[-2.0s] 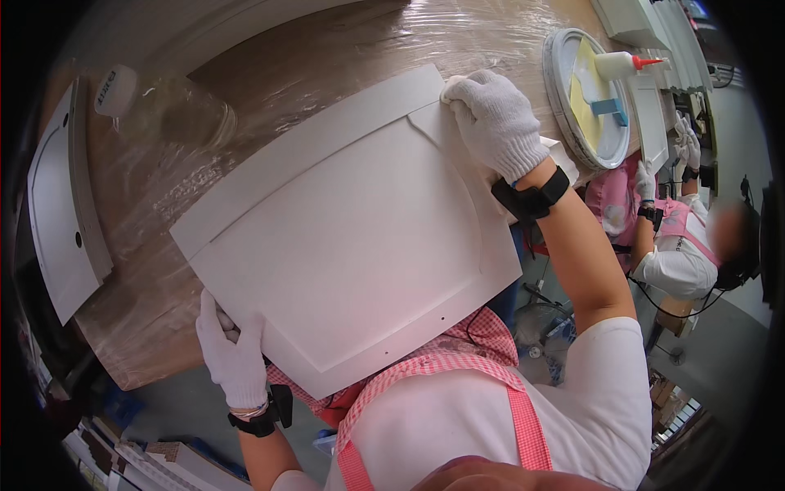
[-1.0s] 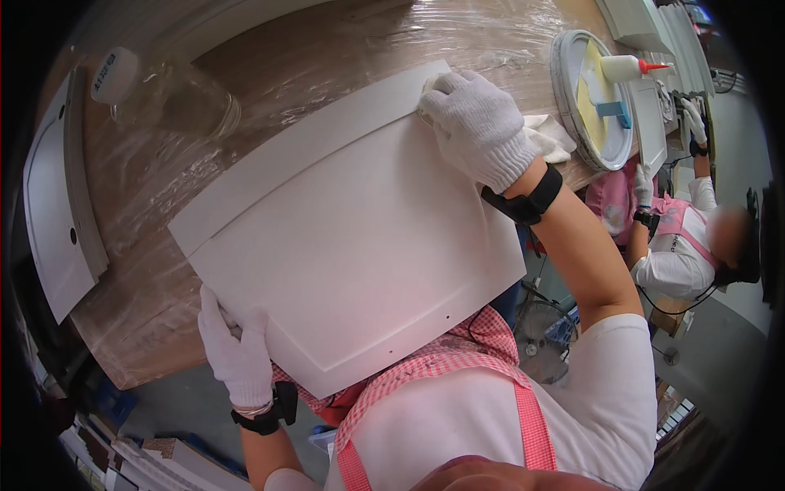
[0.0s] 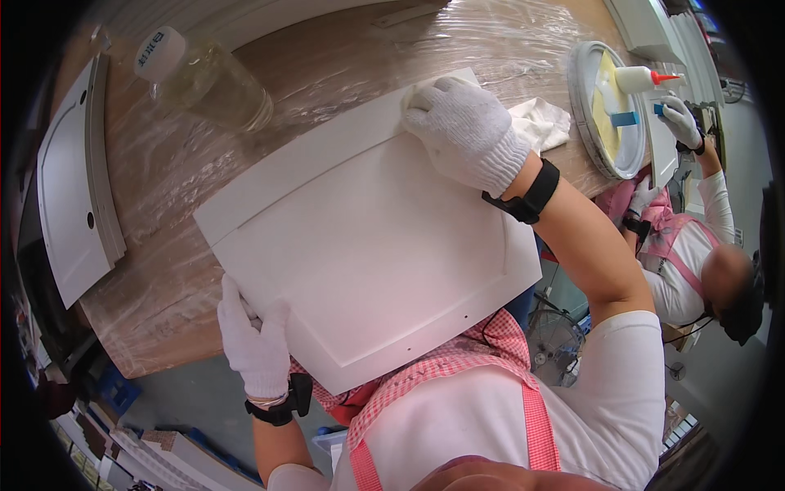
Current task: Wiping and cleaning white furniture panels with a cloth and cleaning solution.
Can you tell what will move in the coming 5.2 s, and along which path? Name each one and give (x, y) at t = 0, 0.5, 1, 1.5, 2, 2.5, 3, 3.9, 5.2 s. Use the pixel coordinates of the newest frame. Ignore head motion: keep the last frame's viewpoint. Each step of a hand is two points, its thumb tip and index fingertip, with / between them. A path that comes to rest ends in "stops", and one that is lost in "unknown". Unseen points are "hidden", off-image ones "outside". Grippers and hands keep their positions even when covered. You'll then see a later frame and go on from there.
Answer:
white cabinet door panel with arched groove: (370, 233) (372, 231) (372, 232) (370, 230) (372, 233) (371, 232) (369, 232) (368, 233) (350, 281)
white wiping cloth: (537, 125) (568, 126) (486, 86) (559, 134) (576, 132) (573, 133) (551, 121) (564, 145) hidden
left hand: (279, 308)/(232, 273) (276, 309)/(228, 274) (276, 306)/(226, 272) (276, 310)/(226, 275) (277, 311)/(229, 274) (277, 308)/(229, 274) (278, 305)/(228, 273) (277, 305)/(225, 272) (296, 257)/(262, 250)
right hand: (443, 119)/(430, 114) (472, 116)/(460, 110) (496, 105)/(487, 99) (458, 116)/(443, 111) (486, 119)/(473, 110) (475, 117)/(461, 111) (455, 122)/(440, 112) (464, 123)/(453, 116) (255, 167)/(254, 166)

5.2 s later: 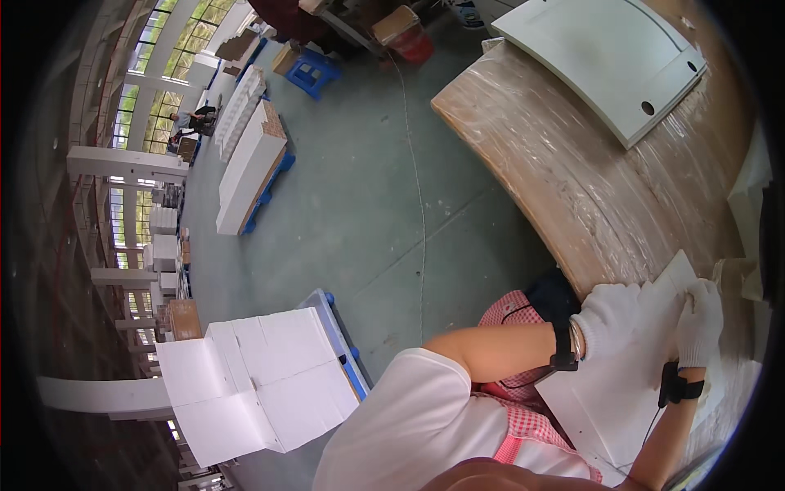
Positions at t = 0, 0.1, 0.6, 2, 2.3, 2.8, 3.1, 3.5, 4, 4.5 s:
white cabinet door panel with arched groove: (626, 374) (628, 375) (636, 379) (641, 377) (643, 376) (643, 376) (640, 376) (642, 374) (641, 373) (650, 364)
white wiping cloth: hidden hidden (706, 357) (681, 397) (663, 414) (658, 418) (658, 411) (620, 364) (639, 428) (633, 427)
left hand: (633, 325)/(637, 295) (635, 321)/(638, 294) (631, 328)/(634, 291) (570, 359)/(567, 347) (579, 374)/(585, 372) (577, 378)/(585, 374) (574, 375)/(583, 372) (576, 376)/(584, 373) (576, 373)/(583, 372) (587, 328)/(593, 352)
right hand: (692, 286)/(692, 283) (688, 268)/(687, 268) (684, 268)/(683, 267) (677, 294)/(675, 289) (665, 310)/(664, 304) (668, 309)/(667, 304) (661, 317)/(661, 312) (662, 309)/(665, 305) (652, 323)/(655, 321) (614, 356)/(617, 352)

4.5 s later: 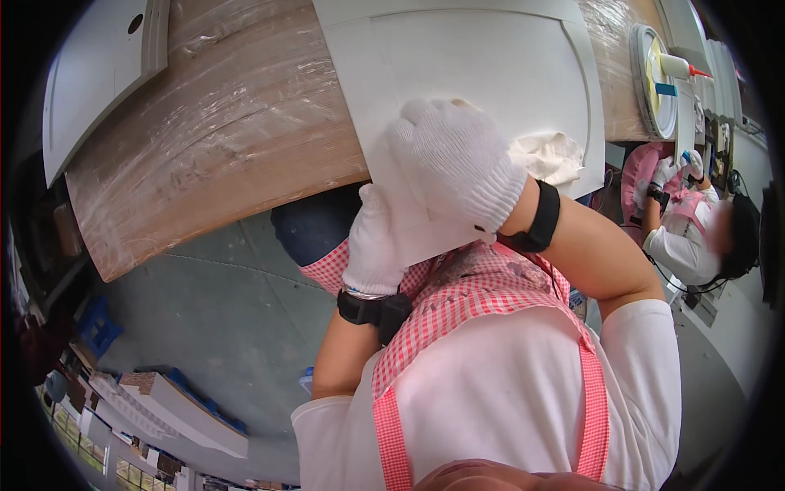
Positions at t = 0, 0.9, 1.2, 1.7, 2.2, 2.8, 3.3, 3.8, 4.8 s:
white cabinet door panel with arched groove: (466, 96) (473, 95) (477, 92) (496, 89) (497, 96) (490, 93) (491, 93) (484, 98) (434, 90)
white wiping cloth: (543, 157) (538, 196) (543, 150) (510, 203) (483, 180) (511, 183) (519, 180) (546, 160) (677, 209)
left hand: (364, 182)/(410, 168) (369, 168)/(404, 159) (367, 170)/(404, 160) (349, 161)/(424, 144) (345, 164)/(421, 144) (399, 152)/(421, 143) (394, 150)/(417, 143) (386, 154)/(401, 144) (320, 176)/(321, 169)
right hand: (420, 153)/(418, 146) (427, 184)/(427, 175) (385, 105)/(391, 95) (427, 242)/(426, 234) (447, 213)/(444, 207) (511, 183)/(507, 179) (454, 205)/(453, 196) (546, 156)/(548, 154) (694, 185)/(698, 181)

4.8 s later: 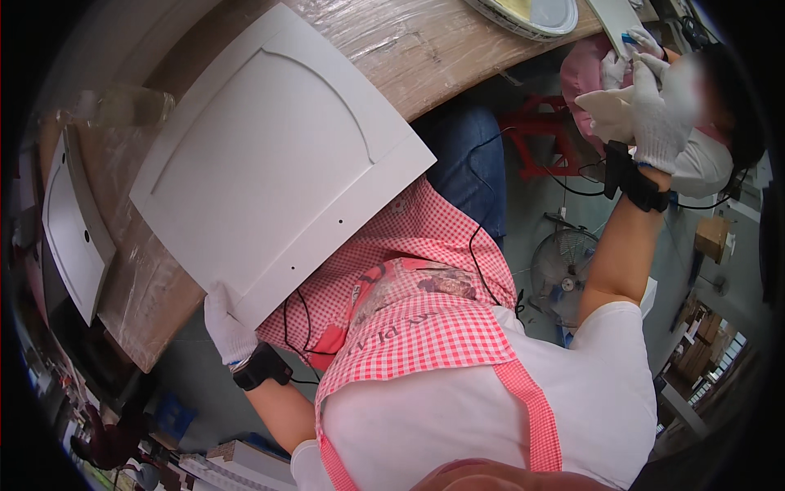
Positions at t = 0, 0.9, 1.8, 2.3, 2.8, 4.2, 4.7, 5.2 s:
white cabinet door panel with arched groove: (276, 166) (276, 164) (275, 168) (276, 170) (278, 170) (255, 164) (249, 166) (243, 167)
white wiping cloth: (610, 113) (448, 157) (414, 167) (411, 160) (413, 157) (464, 139) (463, 128) (463, 128)
left hand: (215, 284)/(224, 273) (227, 280)/(223, 272) (233, 281)/(224, 273) (233, 283)/(228, 275) (236, 284)/(230, 277) (219, 265)/(222, 250) unknown
right hand: (614, 62)/(619, 52) (417, 146)/(412, 141) (385, 102)/(381, 102) (388, 108)/(383, 106) (375, 94)/(374, 93) (467, 99)/(463, 88) (353, 123)/(354, 116) (372, 140)/(366, 126)

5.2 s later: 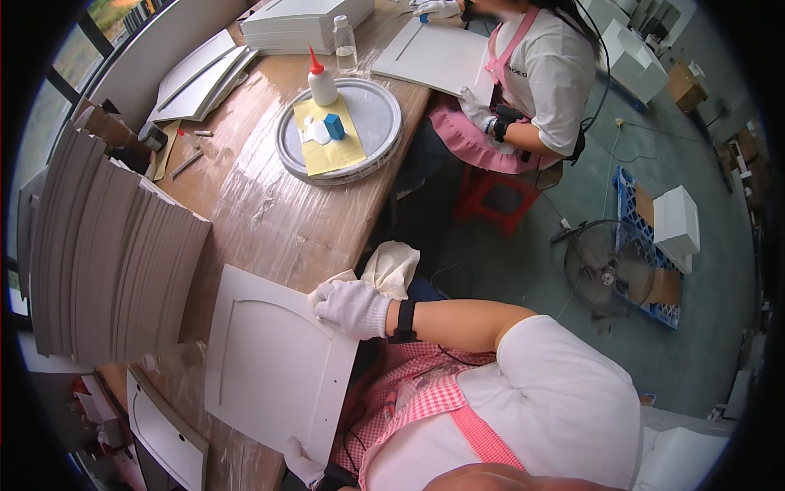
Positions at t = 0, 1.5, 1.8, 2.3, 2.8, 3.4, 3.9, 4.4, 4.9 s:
white cabinet door panel with arched groove: (278, 363) (309, 363) (313, 355) (295, 356) (299, 355) (308, 343) (306, 338) (305, 322) (307, 314)
white wiping cloth: (388, 268) (315, 301) (302, 280) (423, 315) (389, 309) (332, 329) (326, 354) (342, 427) (291, 419)
left hand: (288, 438)/(289, 427) (309, 440)/(303, 440) (307, 442)/(301, 439) (298, 442)/(293, 437) (299, 438)/(296, 433) (296, 429)/(300, 418) (294, 423)/(303, 403) (291, 427)/(310, 400) (295, 429)/(317, 408)
right hand: (333, 316)/(325, 310) (277, 283)/(278, 283) (246, 268)/(248, 262) (391, 295)/(386, 289) (349, 338)/(340, 333) (342, 345)/(337, 342) (330, 363)/(329, 359) (313, 418)/(302, 414) (245, 397)/(242, 393)

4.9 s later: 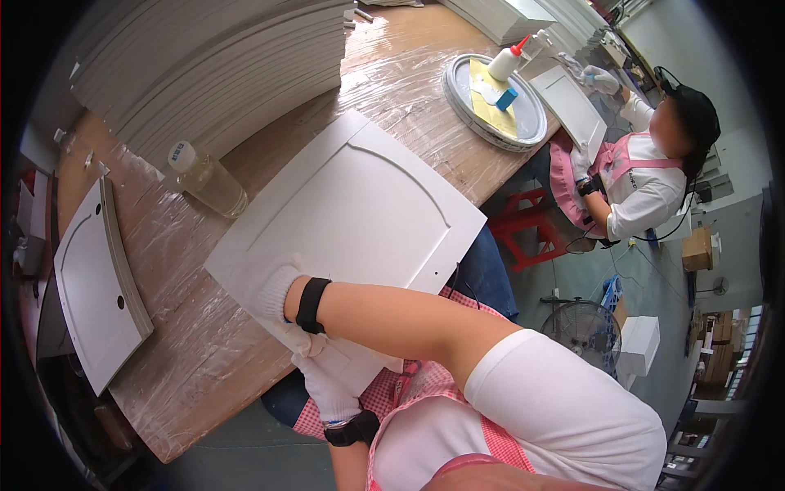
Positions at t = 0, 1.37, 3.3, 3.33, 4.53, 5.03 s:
white cabinet door panel with arched groove: (350, 233) (356, 236) (341, 259) (344, 258) (353, 261) (352, 261)
white wiping cloth: (294, 338) (485, 208) (456, 173) (449, 170) (405, 148) (363, 129)
clear plastic bottle with white cap: (207, 179) (287, 147) (183, 187) stops
left hand: (292, 353)/(319, 337) (270, 171)/(259, 127) (285, 331)/(229, 316) (287, 330)/(229, 315) (290, 327)/(237, 309) (294, 319)/(237, 309)
right hand: (247, 286)/(244, 278) (478, 164)/(480, 158) (418, 126)/(418, 123) (407, 125)/(408, 123) (379, 135)/(367, 134) (380, 134)/(368, 134)

